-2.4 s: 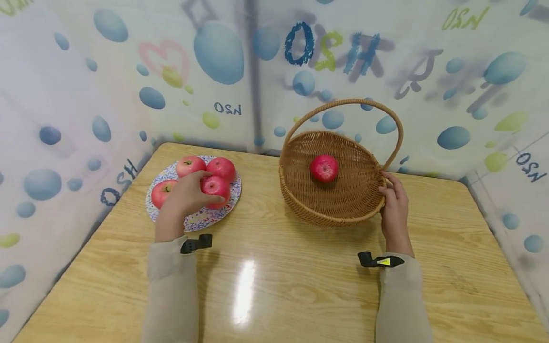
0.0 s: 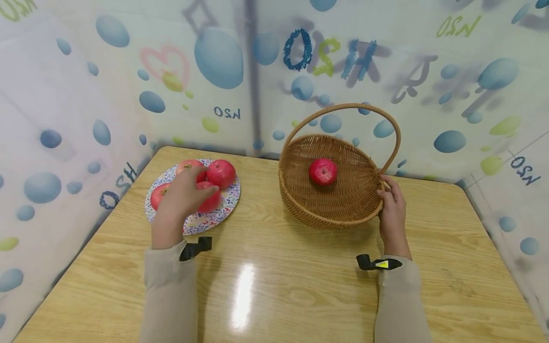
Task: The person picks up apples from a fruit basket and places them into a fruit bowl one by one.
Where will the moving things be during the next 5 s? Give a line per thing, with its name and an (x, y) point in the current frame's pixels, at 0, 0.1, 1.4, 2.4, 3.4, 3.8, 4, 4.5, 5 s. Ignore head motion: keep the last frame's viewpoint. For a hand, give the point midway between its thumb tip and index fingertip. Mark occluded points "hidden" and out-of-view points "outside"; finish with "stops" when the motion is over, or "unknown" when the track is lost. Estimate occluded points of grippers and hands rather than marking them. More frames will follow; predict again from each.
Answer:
red apple: (323, 172) (323, 172) (323, 172) (324, 172) (325, 185) (325, 189) (327, 190) (327, 188) (336, 178)
left hand: (209, 179) (211, 176) (312, 173) (325, 167) (324, 182) (325, 187) (327, 189) (327, 189) (337, 180)

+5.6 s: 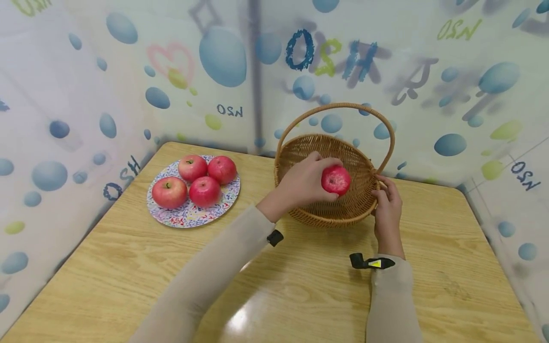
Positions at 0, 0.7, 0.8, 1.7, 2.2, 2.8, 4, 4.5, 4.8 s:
red apple: (335, 181) (320, 178) (315, 178) (255, 179) (218, 175) (199, 188) (184, 203) (184, 207) (185, 209)
left hand: (336, 182) (319, 178) (315, 178) (253, 179) (217, 175) (198, 186) (185, 200) (184, 204) (185, 206)

